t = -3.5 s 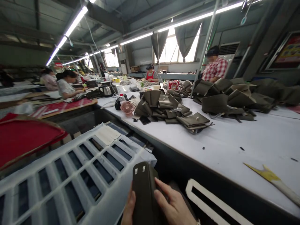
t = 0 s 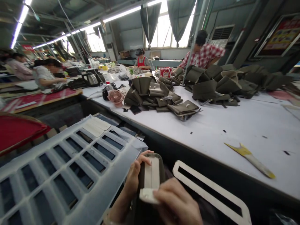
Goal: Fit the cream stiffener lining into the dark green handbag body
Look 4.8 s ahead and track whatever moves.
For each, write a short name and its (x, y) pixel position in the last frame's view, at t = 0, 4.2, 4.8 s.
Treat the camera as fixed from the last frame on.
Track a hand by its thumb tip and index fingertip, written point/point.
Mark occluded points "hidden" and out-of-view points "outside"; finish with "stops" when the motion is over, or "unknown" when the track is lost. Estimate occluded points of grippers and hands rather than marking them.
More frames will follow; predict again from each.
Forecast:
dark green handbag body with metal feet: (151, 187) hidden (147, 180)

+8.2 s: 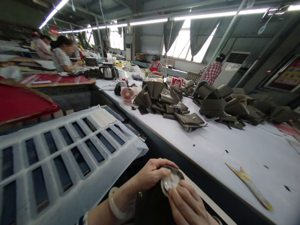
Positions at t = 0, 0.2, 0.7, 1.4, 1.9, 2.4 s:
dark green handbag body with metal feet: (157, 200) (156, 198) (156, 198) (160, 194) (160, 195) (164, 190)
left hand: (170, 173)/(179, 169) (173, 180)/(179, 170) (174, 176)/(178, 169) (160, 153)/(176, 159) (167, 160)/(175, 160) (168, 163)/(171, 160)
right hand: (179, 201)/(169, 202) (177, 198)/(167, 197) (175, 213)/(168, 223) (173, 165)/(173, 169) (172, 163)/(171, 167) (174, 181)/(177, 178)

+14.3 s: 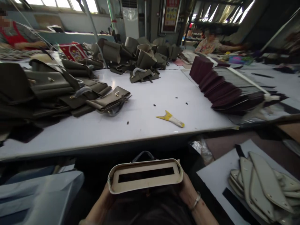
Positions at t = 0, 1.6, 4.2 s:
right hand: (174, 163)/(170, 170) (176, 167)/(180, 177) unknown

